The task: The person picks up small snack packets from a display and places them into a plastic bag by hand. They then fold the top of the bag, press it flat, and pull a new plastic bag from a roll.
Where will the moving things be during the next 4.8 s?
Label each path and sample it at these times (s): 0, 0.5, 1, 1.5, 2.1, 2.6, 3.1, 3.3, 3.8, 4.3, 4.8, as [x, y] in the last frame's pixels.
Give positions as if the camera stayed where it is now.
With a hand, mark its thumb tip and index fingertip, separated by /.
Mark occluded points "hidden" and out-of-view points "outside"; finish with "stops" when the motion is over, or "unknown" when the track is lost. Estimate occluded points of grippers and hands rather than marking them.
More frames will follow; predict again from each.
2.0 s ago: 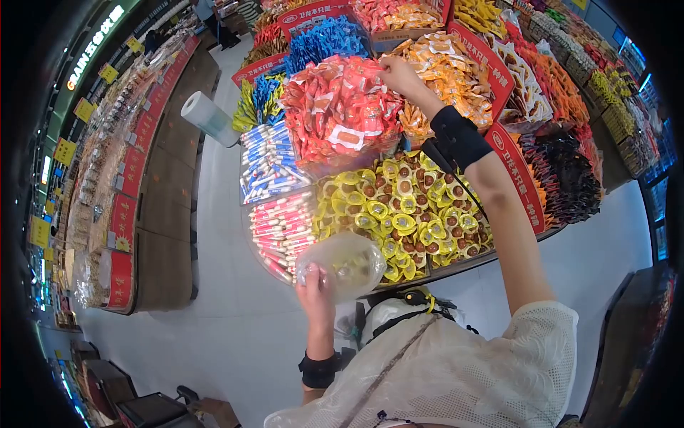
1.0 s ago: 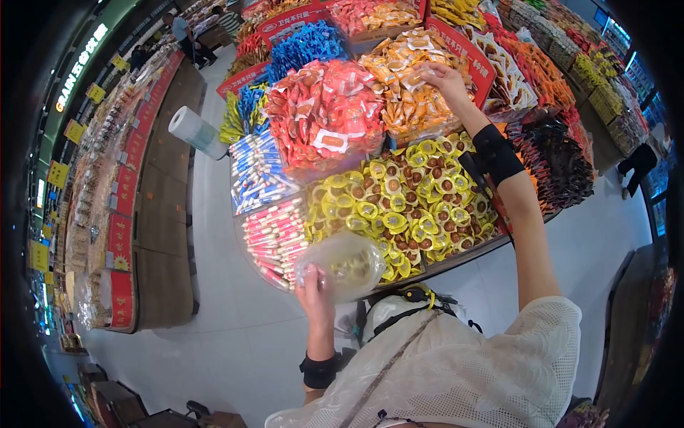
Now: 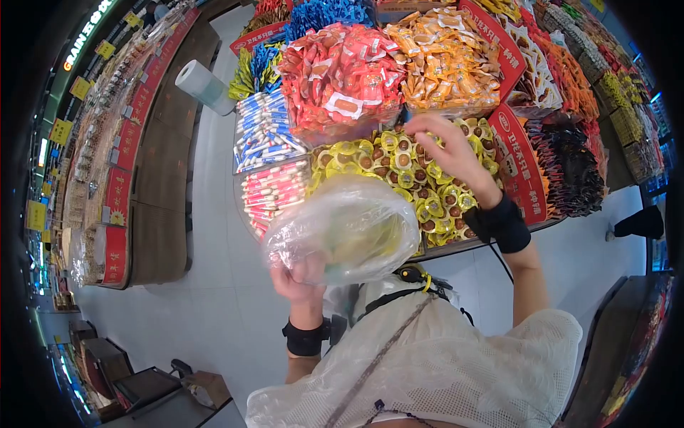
clear plastic bag with green logo: [344, 231] [352, 222] [415, 197] [358, 195] [381, 183] [416, 187] [415, 198] [408, 210] [389, 234] [408, 212] [411, 213]
left hand: [270, 253]/[295, 267] [326, 233]/[337, 221] [334, 230]/[313, 192] [272, 217]/[283, 200] [360, 230]/[371, 212] [363, 239]/[350, 197] [341, 197]/[344, 194] [296, 213]/[310, 205] [300, 216]/[310, 208] [371, 259]/[372, 252] [310, 210]/[313, 202]
right hand: [418, 137]/[413, 130] [399, 218]/[387, 194] [421, 190]/[421, 176] [432, 157]/[435, 156] [416, 169]/[420, 157] [492, 153]/[474, 149] [485, 161]/[475, 163] [501, 169]/[493, 176] [474, 192]/[455, 188] [455, 187]/[449, 179] [506, 185]/[494, 188]

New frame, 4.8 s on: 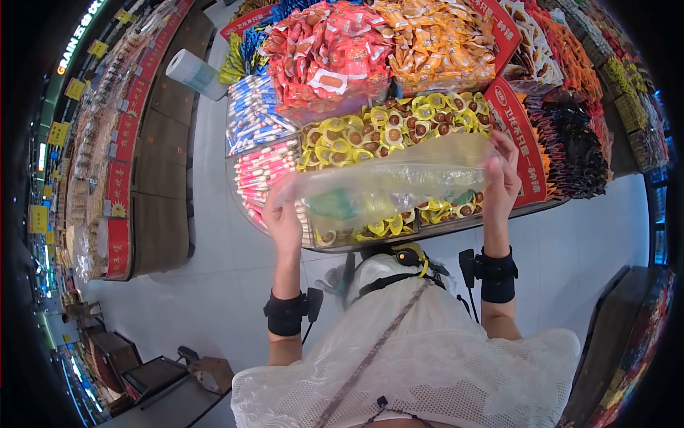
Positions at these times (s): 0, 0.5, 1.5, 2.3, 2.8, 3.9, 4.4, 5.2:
clear plastic bag with green logo: [393, 187] [400, 177] [347, 185] [352, 174] [356, 180] [343, 190] [341, 188] [348, 189]
left hand: [290, 187]/[295, 178] [321, 190]/[320, 170] [299, 152]/[303, 133] [255, 143]/[267, 152] [278, 136]/[263, 122] [276, 193]/[262, 187] [298, 253]/[295, 245] [296, 244]/[281, 237]
right hand: [498, 157]/[485, 161] [488, 156]/[513, 128] [405, 116]/[406, 63] [456, 79]/[438, 112] [398, 160]/[392, 163] [438, 196]/[444, 192] [400, 221]/[412, 187] [412, 190]/[410, 187]

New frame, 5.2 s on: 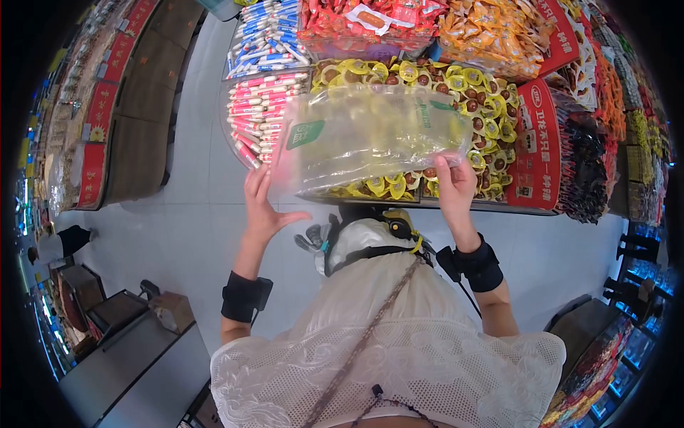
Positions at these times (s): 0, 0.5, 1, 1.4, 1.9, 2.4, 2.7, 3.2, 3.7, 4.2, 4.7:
clear plastic bag with green logo: [369, 139] [359, 138] [355, 143] [347, 148] [345, 161] [352, 171] [389, 188] [376, 116] [392, 157] [403, 173] [401, 154]
left hand: [290, 190]/[276, 180] [264, 174]/[265, 160] [317, 176]/[326, 160] [311, 180]/[321, 164] [306, 192]/[318, 177] [304, 194]/[321, 180] [298, 186]/[303, 172] [317, 122]/[339, 122] [323, 175]/[325, 144] [359, 193]/[371, 185] [346, 173]/[351, 175]
right hand: [438, 160]/[436, 156] [432, 181]/[439, 177] [448, 156]/[452, 163] [420, 152]/[417, 162] [454, 122]/[447, 128] [442, 115]/[432, 129] [530, 117]/[509, 104] [451, 157]/[443, 132] [457, 197]/[451, 180] [467, 205]/[468, 184] [446, 189]/[444, 187]

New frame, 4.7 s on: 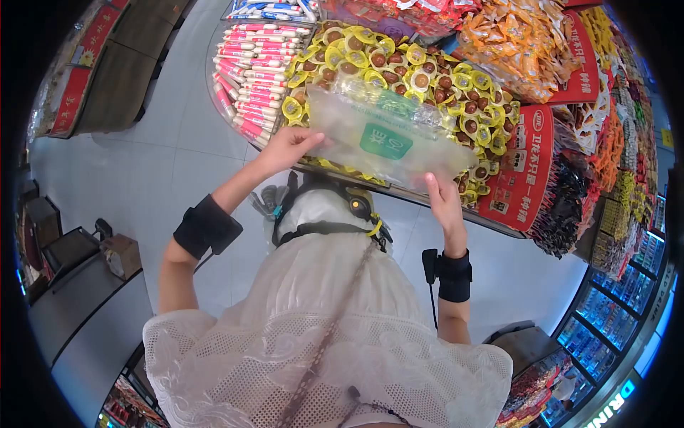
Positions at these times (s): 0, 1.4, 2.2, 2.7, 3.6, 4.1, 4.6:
clear plastic bag with green logo: [385, 134] [373, 135] [383, 137] [381, 133] [381, 140] [383, 147] [451, 149]
left hand: [322, 139]/[326, 142] [389, 162]/[402, 128] [378, 146]/[390, 110] [368, 137]/[382, 108] [360, 188]/[392, 159] [359, 171]/[387, 156] [409, 148]/[418, 140]
right hand: [423, 182]/[421, 179] [427, 130]/[440, 106] [367, 144]/[387, 112] [397, 143]/[415, 119] [423, 165]/[442, 143] [462, 180]/[474, 161] [520, 165]/[492, 152]

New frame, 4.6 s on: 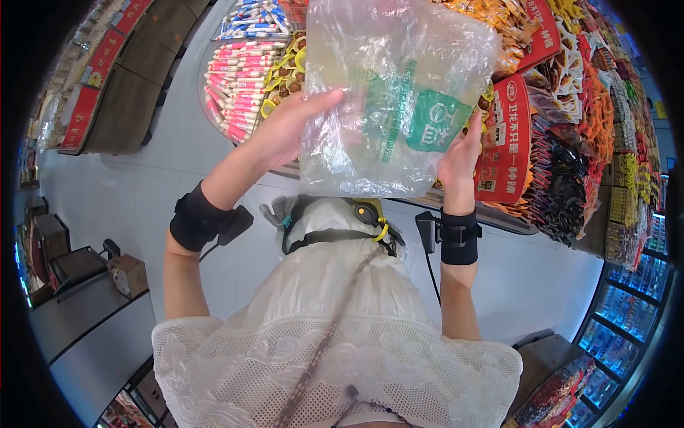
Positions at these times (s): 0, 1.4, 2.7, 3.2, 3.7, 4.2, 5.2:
clear plastic bag with green logo: [390, 98] [333, 148] [133, 169] [131, 134] [137, 73] [136, 46] outside
left hand: [337, 93]/[355, 95] [299, 135]/[295, 118] [117, 186]/[123, 180] [116, 142]/[117, 134] [132, 86]/[128, 69] [130, 51]/[131, 34] outside
right hand: [480, 113]/[438, 96] [393, 122]/[387, 129] [148, 158]/[147, 156] [153, 115]/[145, 124] [146, 65]/[147, 57] [141, 47]/[142, 41] outside

